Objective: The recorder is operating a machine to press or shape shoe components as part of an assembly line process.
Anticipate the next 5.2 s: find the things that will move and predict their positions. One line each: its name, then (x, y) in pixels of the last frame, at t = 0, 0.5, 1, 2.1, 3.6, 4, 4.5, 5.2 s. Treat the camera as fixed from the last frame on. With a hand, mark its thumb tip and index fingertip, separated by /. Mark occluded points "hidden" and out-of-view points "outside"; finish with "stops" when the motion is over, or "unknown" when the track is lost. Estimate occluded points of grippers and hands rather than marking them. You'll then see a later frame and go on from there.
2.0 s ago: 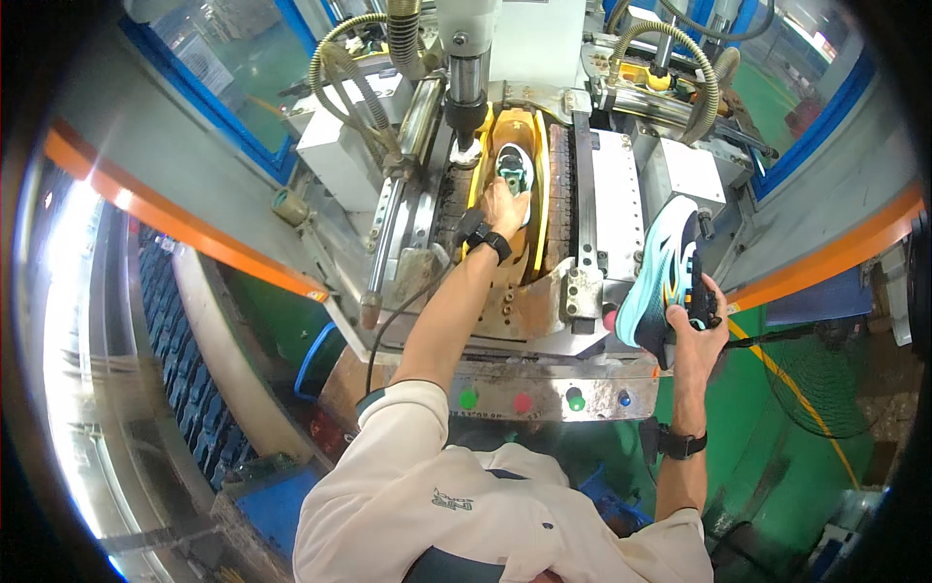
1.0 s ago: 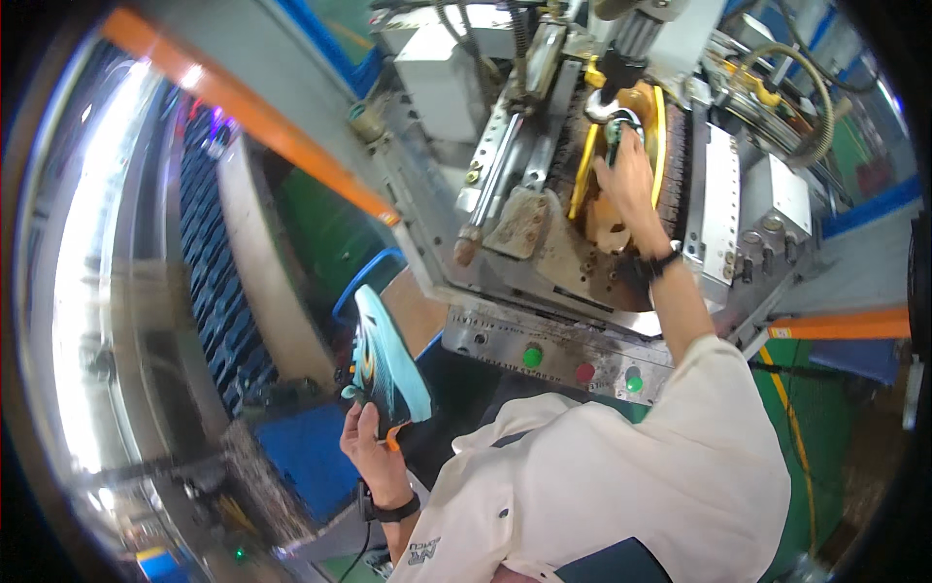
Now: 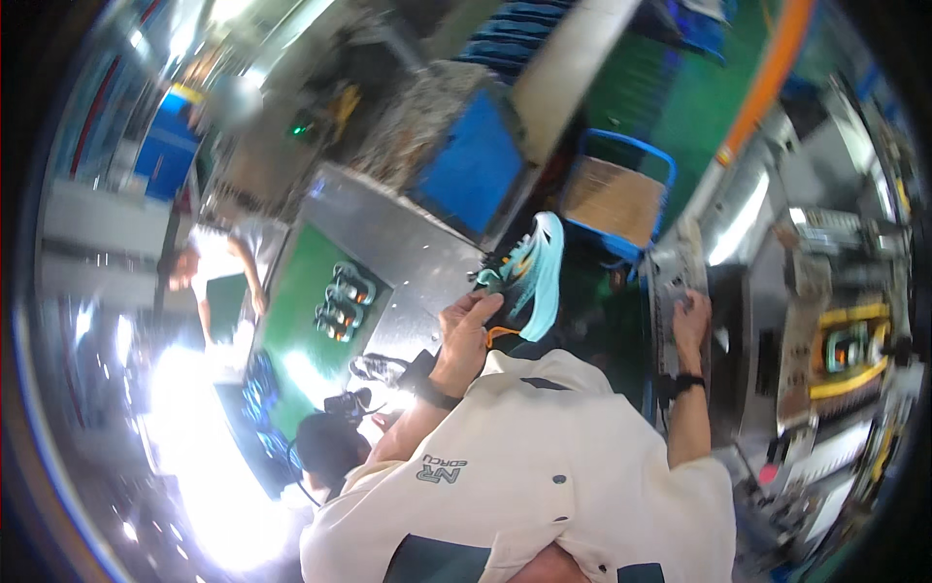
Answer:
turquoise and black sneaker: (524, 277) (396, 277) hidden hidden hidden hidden hidden hidden
turquoise and black sneaker: (852, 348) hidden hidden hidden (850, 357) (845, 328) (732, 235) (618, 281)
turquoise and black sneaker: hidden hidden outside (282, 37) (777, 528) (837, 374) (843, 355) (843, 355)
left hand: (493, 296)/(495, 290) (391, 288)/(395, 290) (320, 270)/(320, 268) (317, 180)/(366, 166) (832, 360)/(831, 349) (781, 296)/(783, 297) (627, 222)/(627, 220) (528, 285)/(533, 282)
right hand: (679, 304)/(687, 293) (569, 90)/(571, 77) (467, 42)/(476, 39) (328, 16)/outside (773, 542)/(781, 556) (854, 377)/(854, 395) (815, 328)/(833, 331) (681, 307)/(689, 298)

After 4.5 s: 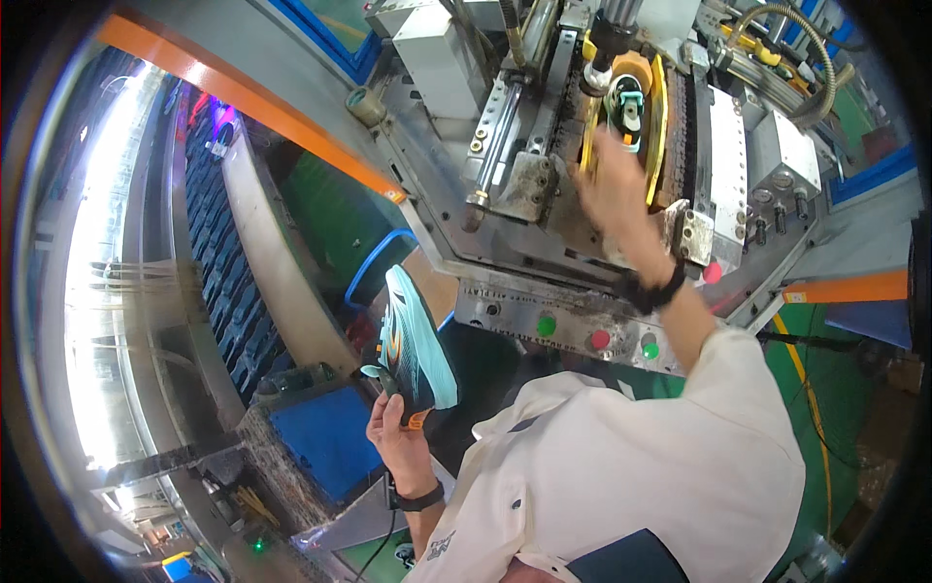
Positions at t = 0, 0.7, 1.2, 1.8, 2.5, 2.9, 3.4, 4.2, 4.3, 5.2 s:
turquoise and black sneaker: (414, 347) (429, 441) (426, 487) (377, 557) (383, 569) stops
turquoise and black sneaker: hidden hidden hidden hidden (221, 564) (221, 564) (211, 563) (280, 471) (277, 470) (260, 465)
left hand: (395, 399)/(397, 387) (428, 480)/(429, 471) (441, 496)/(443, 488) (385, 552)/(390, 549) outside outside (227, 570)/(221, 578) (306, 492)/(269, 492) (305, 486)/(270, 492) (284, 490)/(266, 467)
right hand: (584, 168)/(595, 143) (521, 295)/(517, 283) (489, 262)/(482, 246) (205, 417)/(202, 412) (258, 364)/(255, 350) (266, 389)/(261, 372) (264, 395)/(256, 383) (292, 473)/(261, 449) (282, 474)/(250, 452) (270, 469)/(250, 438)

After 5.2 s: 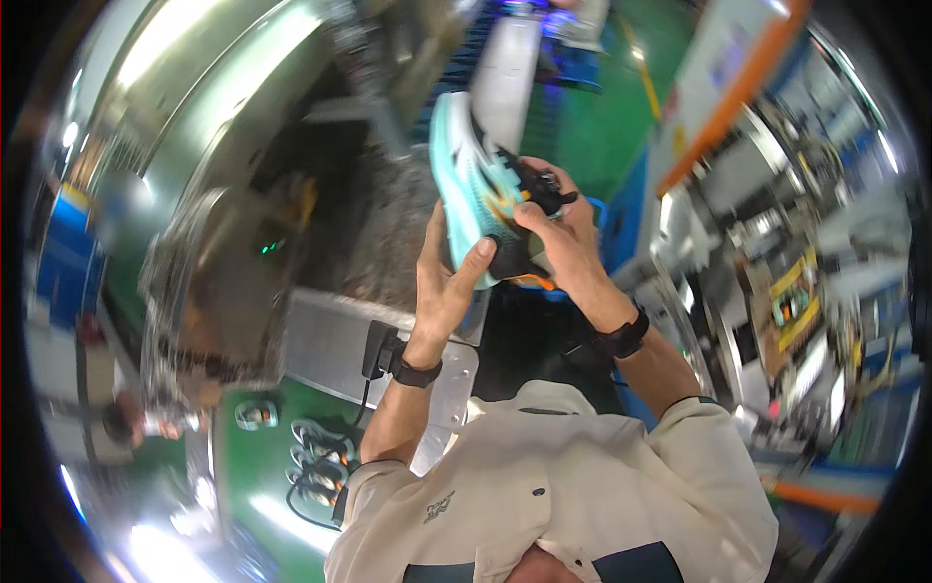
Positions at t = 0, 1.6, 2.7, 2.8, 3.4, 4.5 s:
turquoise and black sneaker: (791, 306) (787, 308) (546, 388) (530, 394) (314, 447) (302, 431)
turquoise and black sneaker: (488, 192) (794, 317) (791, 308) (791, 308) hidden hidden
left hand: (487, 241)/(453, 204) (755, 300)/(752, 298) (521, 413)/(520, 409) (511, 417)/(511, 414) (342, 432)/(334, 443) (370, 397)/(368, 392)
right hand: (514, 208)/(523, 166) (808, 311)/(811, 322) (663, 320)/(665, 310) (664, 315)/(667, 306) (388, 76)/(377, 57) (187, 102)/(210, 63)

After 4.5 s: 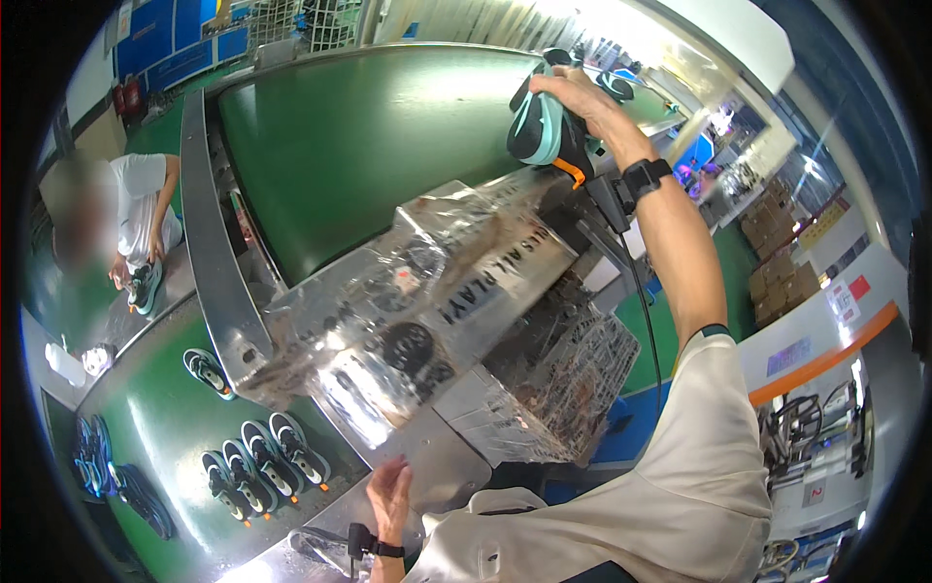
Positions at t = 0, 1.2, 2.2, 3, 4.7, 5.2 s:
turquoise and black sneaker: hidden hidden (730, 542) (690, 488) (409, 493) (299, 442)
turquoise and black sneaker: (548, 128) (719, 575) (715, 548) (724, 541) stops
left hand: (407, 470)/(400, 461) (734, 551)/(731, 540) (714, 534)/(709, 532) (689, 484)/(685, 487) (396, 499)/(390, 502) (309, 451)/(299, 458)
right hand: (532, 86)/(550, 74) outside (729, 548)/(726, 555) (631, 524)/(640, 519) (791, 501)/(798, 496) (698, 216)/(695, 186)

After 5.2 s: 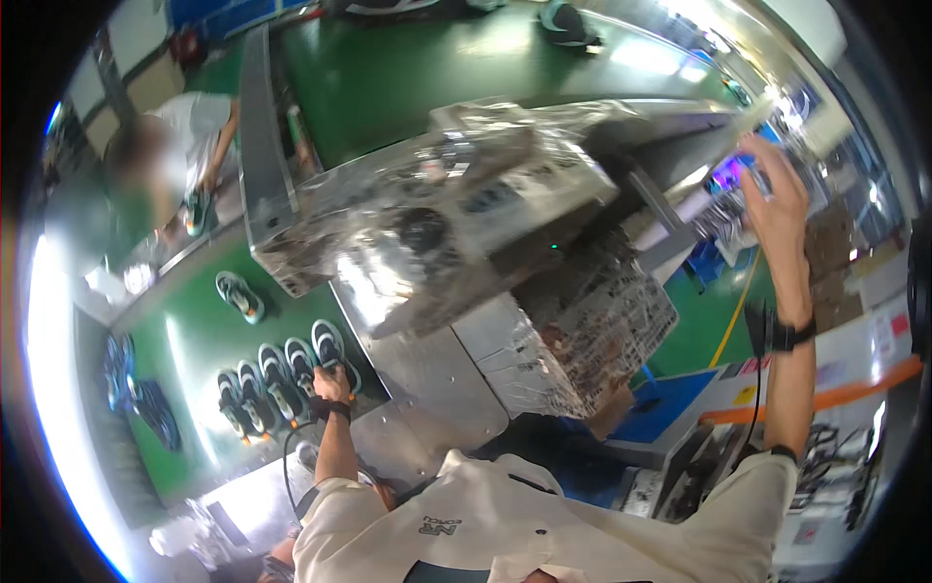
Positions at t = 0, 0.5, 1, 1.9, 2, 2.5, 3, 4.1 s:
turquoise and black sneaker: (715, 552) (715, 552) (715, 552) (715, 552) (715, 552) (716, 546) (724, 526) (681, 496)
turquoise and black sneaker: (568, 25) (551, 6) (700, 78) (710, 569) outside outside (709, 551) (715, 550)
left hand: (340, 365)/(329, 371) (352, 360)/(343, 370) (467, 382)/(474, 371) (718, 559)/(721, 542) (720, 563)/(720, 548) (708, 548)/(711, 539) (723, 516)/(717, 512) (678, 490)/(672, 489)
right hand: (751, 173)/(748, 140) (617, 29)/(584, 14) (778, 57)/(777, 31) (700, 574)/(704, 575) outside outside (716, 554)/(716, 560) (622, 504)/(628, 501)

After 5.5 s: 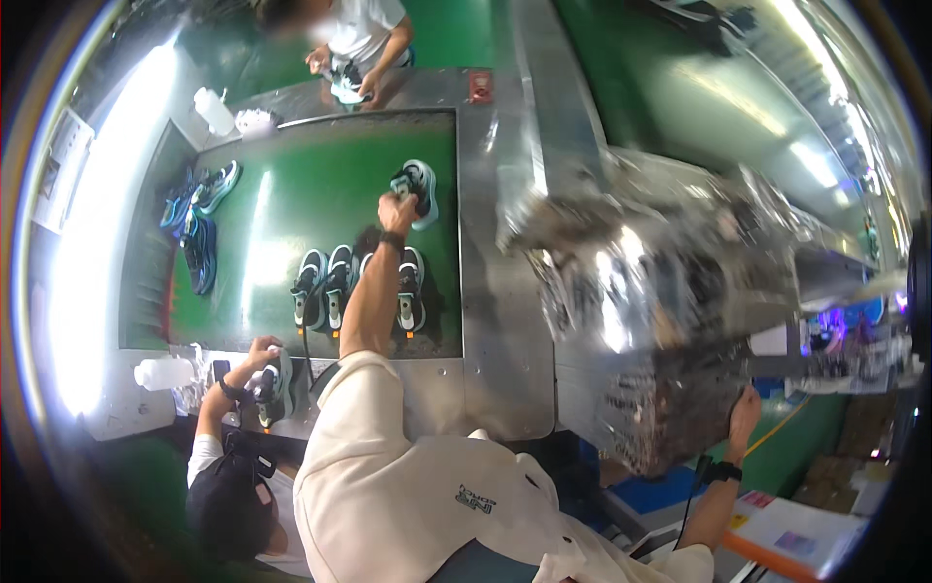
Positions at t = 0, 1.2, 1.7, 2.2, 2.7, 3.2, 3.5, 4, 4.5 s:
turquoise and black sneaker: hidden outside (821, 137) (725, 418) (711, 396) (745, 482) outside outside outside
left hand: (414, 198)/(408, 208) outside (792, 106)/(835, 96) (693, 405)/(737, 388) (683, 408)/(711, 368) (727, 482)/(736, 448) outside outside outside
right hand: (748, 388)/(749, 393) (733, 385)/(736, 386) (747, 389)/(758, 383) (707, 449)/(734, 419) (710, 417)/(741, 385) (730, 508)/(754, 498) outside outside outside

